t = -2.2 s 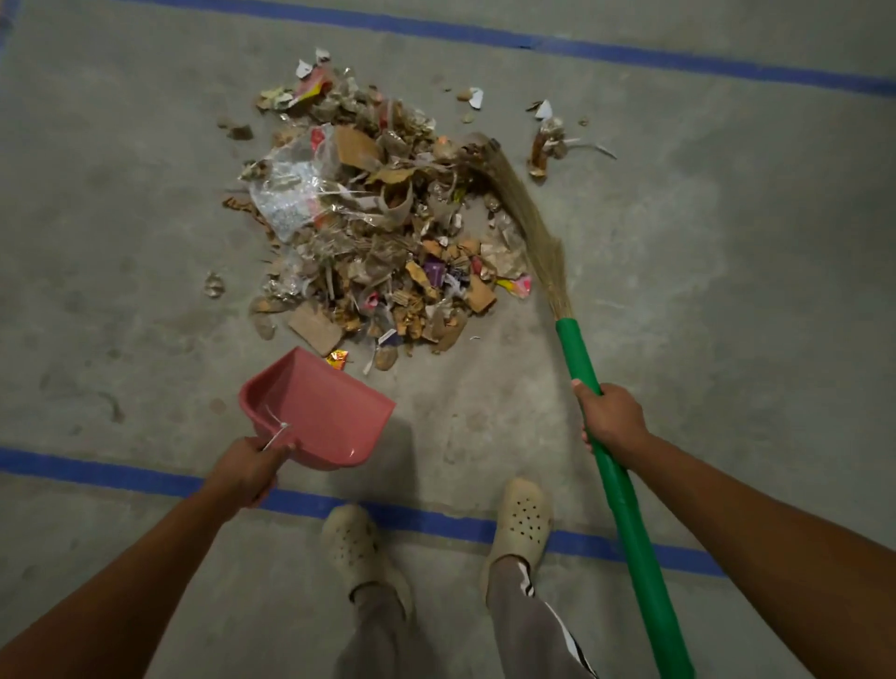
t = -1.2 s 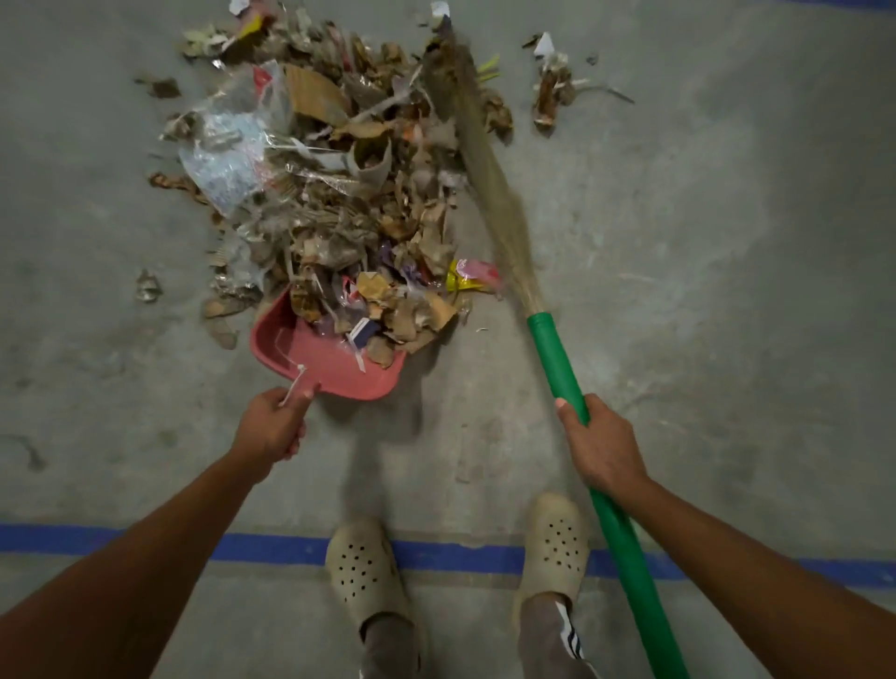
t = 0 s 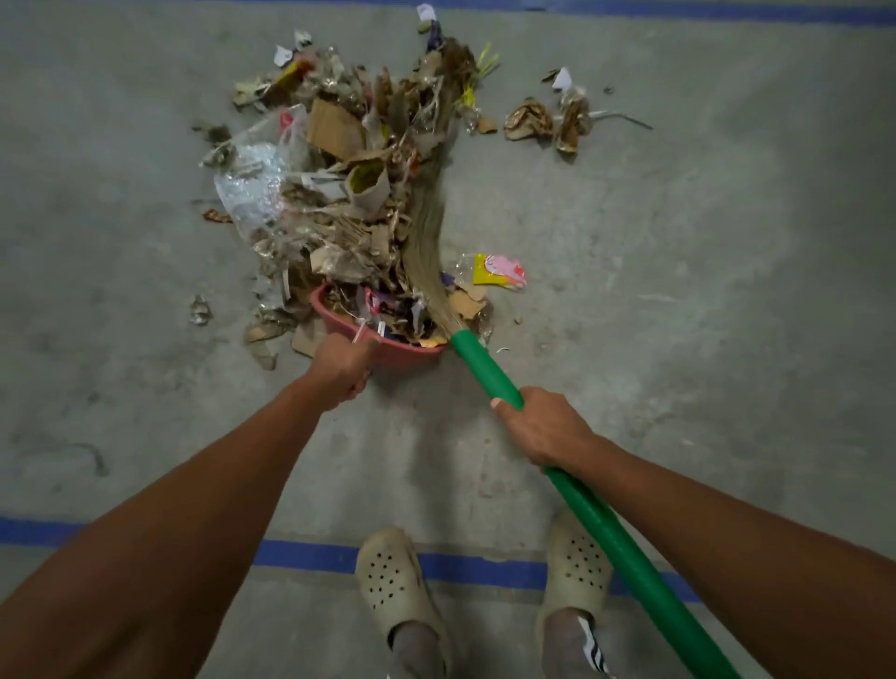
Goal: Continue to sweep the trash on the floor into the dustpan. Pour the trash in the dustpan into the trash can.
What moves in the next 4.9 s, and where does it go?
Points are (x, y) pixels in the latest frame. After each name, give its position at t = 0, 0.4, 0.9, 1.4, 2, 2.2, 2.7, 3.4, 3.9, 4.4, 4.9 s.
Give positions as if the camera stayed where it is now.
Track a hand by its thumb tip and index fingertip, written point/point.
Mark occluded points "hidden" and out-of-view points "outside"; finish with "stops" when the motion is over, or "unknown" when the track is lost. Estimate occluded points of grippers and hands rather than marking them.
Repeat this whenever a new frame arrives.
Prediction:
pink plastic dustpan: (378, 325) (374, 342) (246, 280) hidden hidden hidden hidden hidden hidden hidden hidden
straw broom with green handle: (469, 347) (509, 376) hidden hidden hidden hidden hidden hidden hidden hidden hidden
cardboard and plastic trash scraps: (350, 196) (349, 217) (366, 201) (222, 18) outside hidden hidden hidden hidden hidden hidden
left hand: (375, 332)/(373, 358) (371, 365)/(362, 399) (222, 532)/(231, 659) unknown
right hand: (494, 396)/(513, 412) (543, 454)/(569, 476) unknown

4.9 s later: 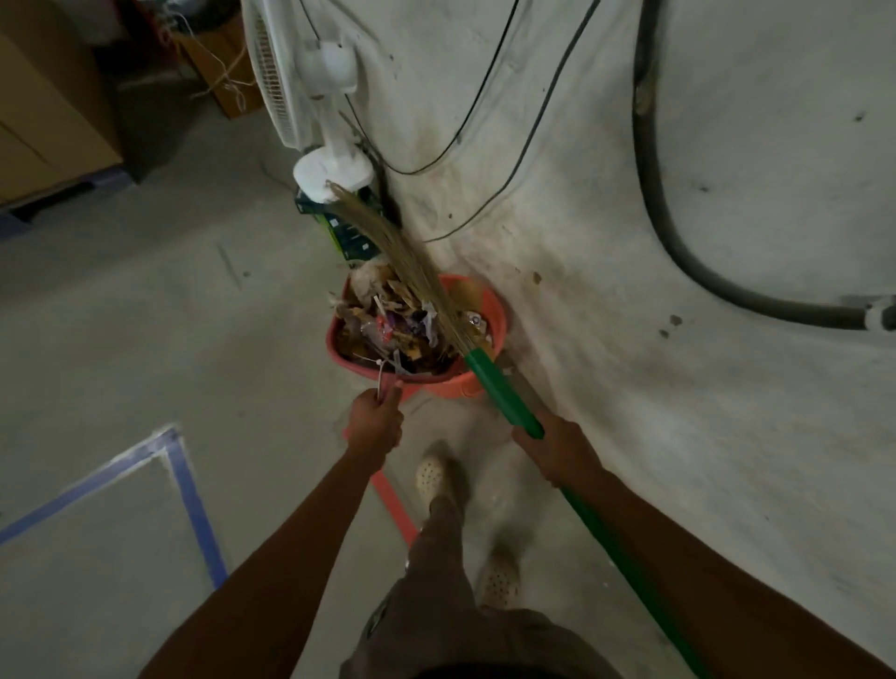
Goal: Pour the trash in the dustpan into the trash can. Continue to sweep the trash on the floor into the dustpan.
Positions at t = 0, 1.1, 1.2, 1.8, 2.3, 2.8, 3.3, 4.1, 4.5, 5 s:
pink plastic dustpan: (396, 349) (413, 311) (410, 307) (391, 332) (327, 464) (340, 522) (391, 506) (468, 485) (448, 526) (392, 626)
straw broom with green handle: (484, 368) (485, 301) (489, 302) (493, 325) (424, 401) (426, 471) (537, 488) (554, 473) (599, 505) (503, 566)
cardboard and plastic trash scraps: (398, 323) (448, 328) (444, 327) (446, 338) stops
thin white strip: hidden (360, 398) (360, 398) (360, 398) (360, 398) (348, 416) (295, 534) stops
left hand: (398, 383)/(394, 405) (415, 315)/(416, 324) (410, 316)/(410, 316) (396, 363)/(399, 389) (343, 488)/(357, 510) (345, 538)/(361, 557) (401, 528)/(410, 546) (477, 508)/(485, 524) (457, 550)/(466, 569) (405, 653)/(418, 676)
right hand: (512, 428)/(528, 429) (501, 328)/(516, 337) (504, 332)/(520, 341) (512, 368)/(525, 380) (449, 432)/(466, 442) (437, 485)/(451, 484) (557, 520)/(571, 530) (573, 494)/(588, 501) (609, 530)/(622, 548) (533, 598)/(548, 603)

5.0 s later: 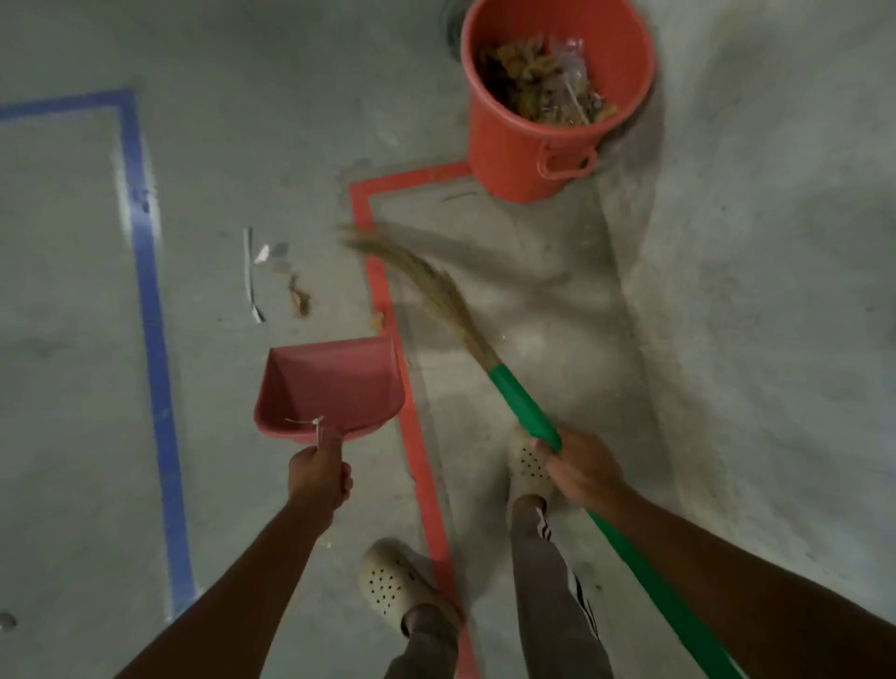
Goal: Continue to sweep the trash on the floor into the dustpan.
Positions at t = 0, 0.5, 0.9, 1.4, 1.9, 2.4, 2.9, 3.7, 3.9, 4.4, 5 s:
pink plastic dustpan: (330, 388) (269, 444) (246, 512) (218, 584) (111, 678) outside outside outside outside outside outside
straw broom with green handle: (510, 386) (433, 395) (417, 396) (348, 502) (312, 436) (228, 476) (92, 613) outside outside outside outside
cardboard and plastic trash scraps: (543, 84) (543, 84) (543, 84) (543, 84) (543, 84) (543, 84) (543, 84) (543, 84) (543, 84) (543, 84) outside
thin white strip: (249, 276) (249, 276) (249, 276) (249, 276) (249, 276) (115, 376) outside outside outside outside outside
left hand: (336, 427)/(343, 458) (287, 476)/(302, 503) (273, 538)/(296, 557) (252, 616)/(267, 628) outside outside outside outside outside outside outside
right hand: (536, 437)/(551, 452) (442, 427)/(463, 440) (443, 446)/(466, 453) (371, 539)/(398, 537) (329, 481)/(363, 488) (245, 498)/(273, 492) (148, 628)/(180, 595) outside outside outside outside

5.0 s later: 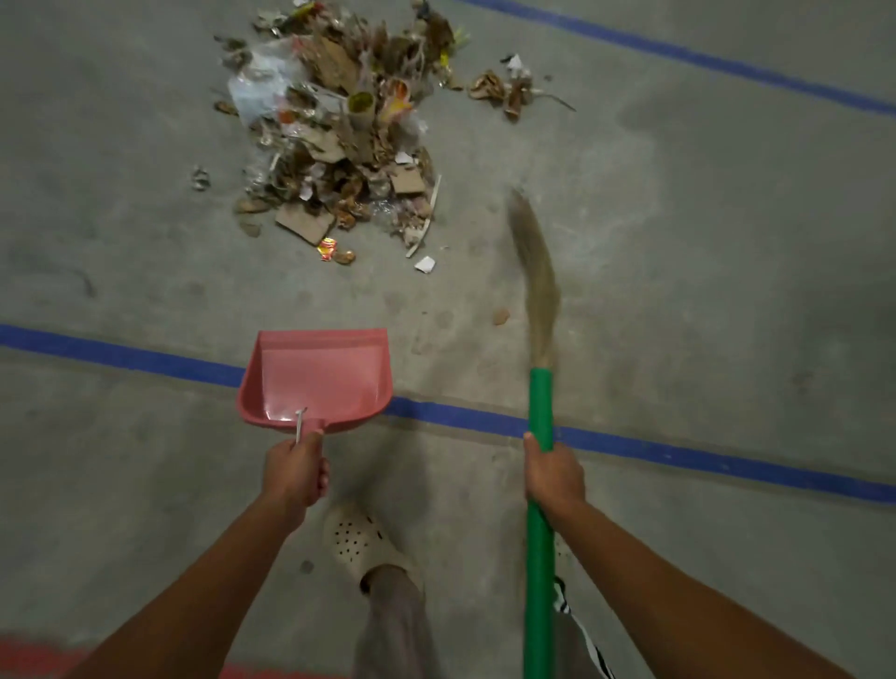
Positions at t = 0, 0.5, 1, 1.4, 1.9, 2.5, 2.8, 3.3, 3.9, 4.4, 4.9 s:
pink plastic dustpan: (316, 379) (248, 378) (172, 334) (175, 342) (215, 284) (268, 174) (261, 219) (304, 194) (303, 191) (312, 185) (320, 186)
straw broom with green handle: (540, 391) (388, 339) (392, 287) (337, 317) (422, 263) (489, 180) (462, 191) (390, 207) (390, 184) (408, 192) (379, 214)
cardboard and plastic trash scraps: (336, 126) (317, 116) (283, 96) (296, 93) (317, 72) (327, 31) (311, 38) (296, 69) (303, 87) (303, 76) (299, 87)
left hand: (318, 416)/(325, 446) (249, 423)/(254, 451) (176, 386)/(178, 417) (182, 395)/(185, 420) (218, 322)/(226, 347) (260, 206)/(258, 233) (247, 234)/(239, 251) (291, 211)/(284, 229) (288, 200)/(279, 221) (301, 196)/(297, 221) (314, 193)/(310, 212)
right hand: (529, 434)/(538, 457) (384, 383)/(409, 402) (395, 350)/(422, 368) (358, 366)/(387, 371) (440, 297)/(463, 304) (497, 223)/(513, 243) (460, 211)/(467, 235) (394, 245)/(408, 259) (394, 213)/(405, 233) (416, 229)/(428, 246) (391, 243)/(408, 261)

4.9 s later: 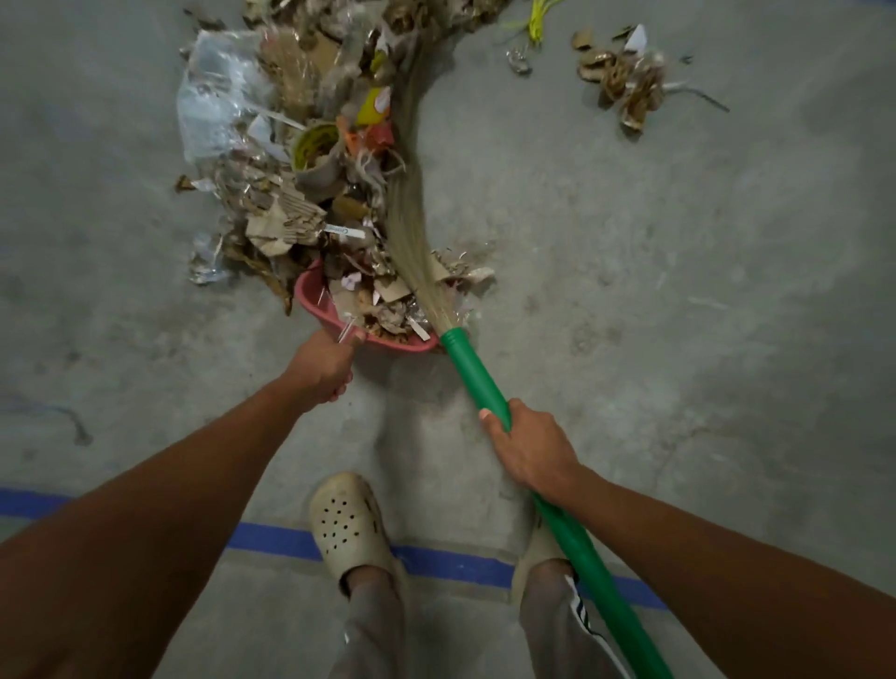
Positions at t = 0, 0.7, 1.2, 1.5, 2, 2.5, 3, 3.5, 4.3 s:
pink plastic dustpan: (368, 308) (436, 267) hidden hidden hidden hidden hidden hidden hidden
straw broom with green handle: (461, 351) (573, 336) hidden hidden hidden hidden hidden hidden hidden
cardboard and plastic trash scraps: (329, 182) (412, 163) hidden hidden hidden hidden hidden hidden hidden
left hand: (361, 327)/(355, 346) (414, 310)/(413, 350) unknown
right hand: (485, 409)/(507, 424) (640, 434)/(654, 453) unknown

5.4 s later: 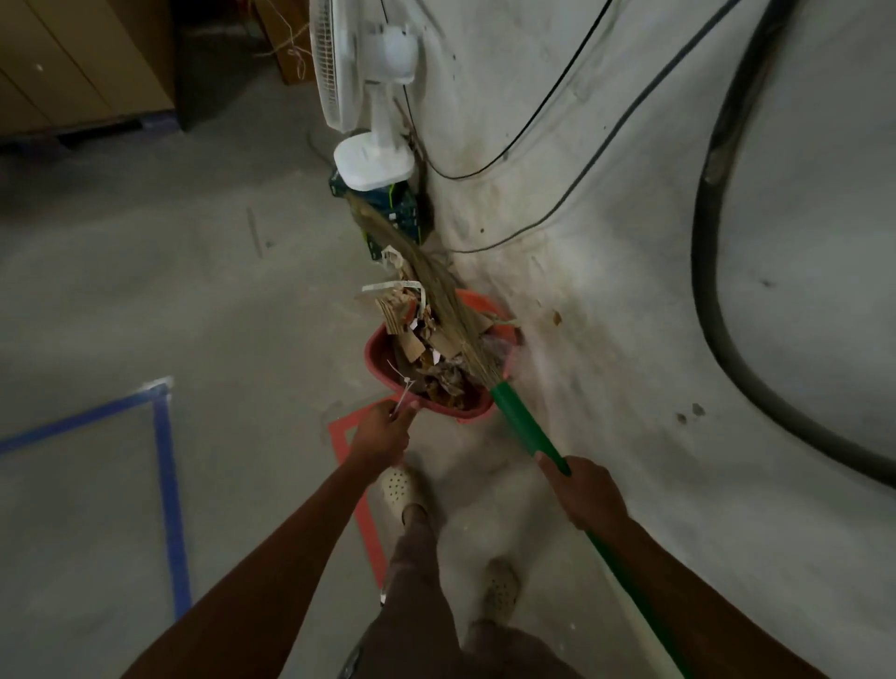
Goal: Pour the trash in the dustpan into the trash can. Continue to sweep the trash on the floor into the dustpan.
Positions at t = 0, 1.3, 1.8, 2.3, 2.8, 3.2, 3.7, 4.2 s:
pink plastic dustpan: (431, 370) (439, 342) (414, 332) (410, 328) (418, 350) (405, 378) (180, 532) hidden
straw broom with green handle: (508, 400) (494, 342) (479, 345) (501, 365) (515, 372) (510, 398) (334, 438) outside
cardboard and plastic trash scraps: (427, 340) (453, 352) stops
left hand: (417, 401)/(408, 424) (436, 351)/(430, 352) (409, 340)/(403, 349) (401, 338)/(394, 347) (410, 370)/(403, 391) (402, 411)/(400, 450) (223, 601)/(240, 641) outside
right hand: (537, 454)/(556, 491) (517, 369)/(534, 390) (504, 373)/(524, 393) (521, 389)/(539, 408) (529, 402)/(547, 433) (537, 439)/(554, 474) (384, 492)/(412, 515) outside

